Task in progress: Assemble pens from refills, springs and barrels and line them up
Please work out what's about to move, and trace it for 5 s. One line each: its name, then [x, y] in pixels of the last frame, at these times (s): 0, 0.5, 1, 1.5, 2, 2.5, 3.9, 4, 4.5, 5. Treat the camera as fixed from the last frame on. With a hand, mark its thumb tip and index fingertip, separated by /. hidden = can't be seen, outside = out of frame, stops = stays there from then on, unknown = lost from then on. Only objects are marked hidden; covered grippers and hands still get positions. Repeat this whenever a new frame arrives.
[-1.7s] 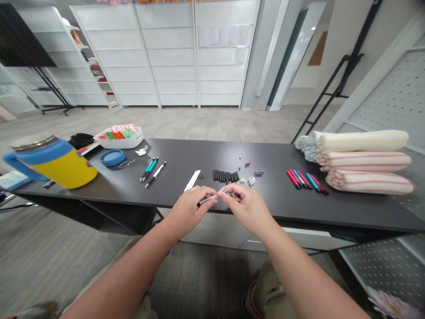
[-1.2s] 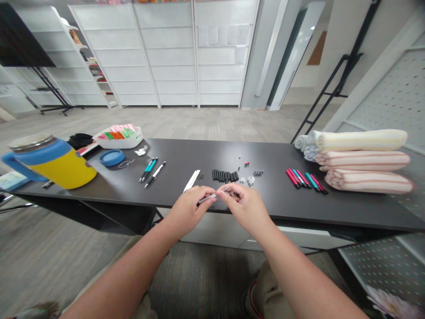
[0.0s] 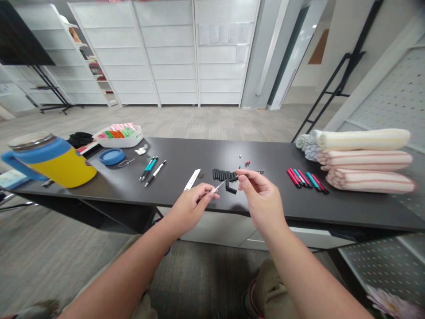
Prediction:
thin black pen front tube: [236, 177] [231, 181] [220, 191] [217, 194] [219, 195] [218, 196] [219, 197] [217, 196] [215, 198] [215, 193]
right hand: [239, 176]/[236, 172] [237, 178]/[232, 176] [222, 192]/[220, 189] [221, 194]/[222, 200] [218, 200]/[217, 198] [217, 200]/[218, 201] [218, 201]/[217, 199] [218, 201]/[216, 200] [216, 201]/[217, 203] [216, 200]/[219, 205]

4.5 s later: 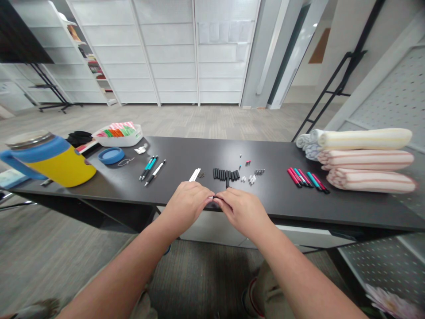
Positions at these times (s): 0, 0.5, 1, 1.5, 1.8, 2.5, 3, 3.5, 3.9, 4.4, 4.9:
white pen barrel with black clicker: [210, 198] [211, 198] [206, 189] [206, 191] [206, 191] [209, 196] [210, 197] [209, 195] [211, 194] [207, 190] [208, 193]
thin black pen front tube: [215, 198] [215, 193] [215, 188] [215, 189] [215, 188] [217, 194] [217, 197] [216, 195] [219, 194] [216, 190] [216, 193]
black rubber grip sleeve: [231, 190] [231, 190] [231, 190] [233, 190] [234, 186] [225, 194] [224, 197] [224, 196] [236, 191] [233, 189] [229, 192]
left hand: [211, 200]/[214, 198] [210, 200]/[214, 196] [207, 194]/[209, 189] [207, 195]/[210, 189] [206, 195]/[210, 189] [210, 200]/[213, 193] [210, 200]/[213, 196] [210, 198]/[212, 194] [210, 198]/[213, 194] [207, 195]/[210, 190] [209, 199]/[212, 193]
right hand: [216, 201]/[218, 203] [217, 200]/[219, 204] [250, 177]/[244, 182] [234, 192]/[233, 190] [235, 191]/[234, 187] [224, 198]/[222, 194] [221, 202]/[220, 197] [223, 199]/[220, 195] [223, 196]/[226, 190] [230, 193]/[230, 189] [226, 196]/[226, 193]

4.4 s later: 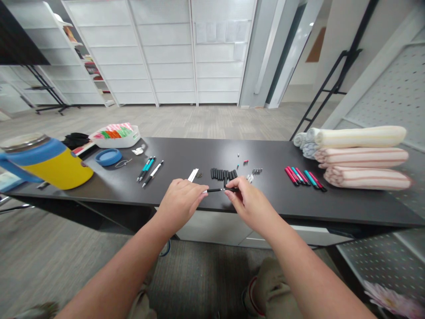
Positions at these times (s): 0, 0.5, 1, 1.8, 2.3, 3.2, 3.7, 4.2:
black rubber grip sleeve: [231, 189] [227, 192] [222, 196] [217, 192] [216, 194] [222, 195] stops
left hand: [205, 195]/[208, 190] [207, 199]/[210, 193] [209, 202]/[212, 197] [204, 196]/[207, 192] [205, 198]/[209, 194] [213, 198]/[217, 194] stops
right hand: [228, 193]/[227, 189] [224, 195]/[223, 193] [221, 200]/[220, 197] [229, 195]/[227, 192] [227, 194]/[230, 192] [233, 198]/[232, 194] [231, 200]/[229, 194] [230, 201]/[227, 194]

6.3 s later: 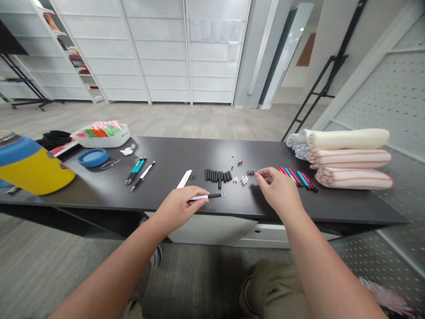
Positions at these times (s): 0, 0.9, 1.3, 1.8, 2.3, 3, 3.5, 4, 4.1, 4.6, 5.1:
white pen barrel with black clicker: [200, 198] [199, 197] [200, 198] [200, 199] [202, 199] [197, 180] [197, 182] [200, 185] [200, 185] [201, 185] [215, 187]
black rubber grip sleeve: [214, 196] [213, 196] [214, 197] [214, 199] [214, 199] [211, 187] [195, 199] [198, 203] [197, 203] [198, 202] hidden
small metal pen tip cone: [256, 173] [221, 196] [222, 198] [221, 199] [222, 199] [218, 192] [194, 210] [196, 213] [195, 213] [196, 213] hidden
small white clicker cap: [232, 156] [232, 156] [232, 156] [232, 156] [232, 156] [232, 156] [232, 156] [231, 152] [231, 152] [230, 148] [228, 177]
left hand: [207, 199]/[209, 197] [206, 200]/[208, 197] [207, 201]/[210, 198] [206, 202]/[210, 199] [207, 200]/[209, 199] [196, 176]/[203, 176] [198, 175]/[209, 183] [204, 178]/[212, 187] [205, 178]/[212, 187] [205, 178]/[213, 187] [218, 192]/[218, 198]
right hand: [255, 176]/[256, 178] [223, 196]/[221, 198] [222, 200]/[223, 204] [222, 201]/[224, 209] [223, 201]/[227, 210] [219, 195]/[217, 202] [241, 158]/[241, 160] [232, 157]/[235, 152] [233, 158]/[236, 153] [233, 153]/[231, 151] [230, 175]/[232, 171]

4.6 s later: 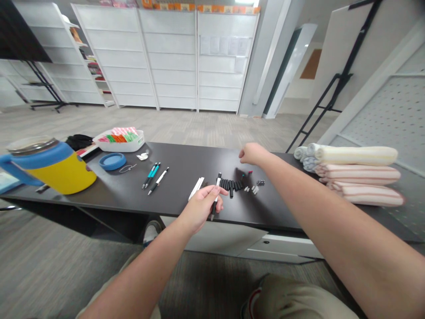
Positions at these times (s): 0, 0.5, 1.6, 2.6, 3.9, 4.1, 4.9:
white pen barrel with black clicker: [216, 192] [229, 195] [232, 204] [228, 200] [229, 203] [229, 203] [167, 175]
small metal pen tip cone: [212, 219] hidden hidden hidden hidden hidden [189, 198]
small white clicker cap: [240, 158] [245, 187] [251, 198] [246, 201] [244, 207] [245, 207] hidden
left hand: [221, 186]/[227, 195] [233, 200]/[232, 206] [235, 209]/[236, 214] [224, 204]/[227, 200] [224, 205]/[229, 201] [224, 205]/[229, 201] [161, 160]/[167, 185]
right hand: [242, 162]/[240, 160] [245, 184]/[245, 181] [249, 200]/[246, 195] [247, 206]/[242, 204] [244, 211]/[245, 215] [245, 211]/[245, 218] [234, 209]/[238, 217]

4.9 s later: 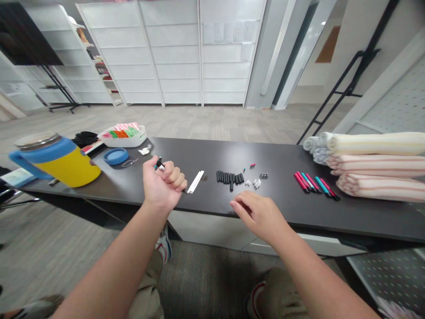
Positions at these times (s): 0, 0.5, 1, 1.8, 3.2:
white pen barrel with black clicker: [163, 168] [158, 169] [165, 171] [172, 174] [163, 171]

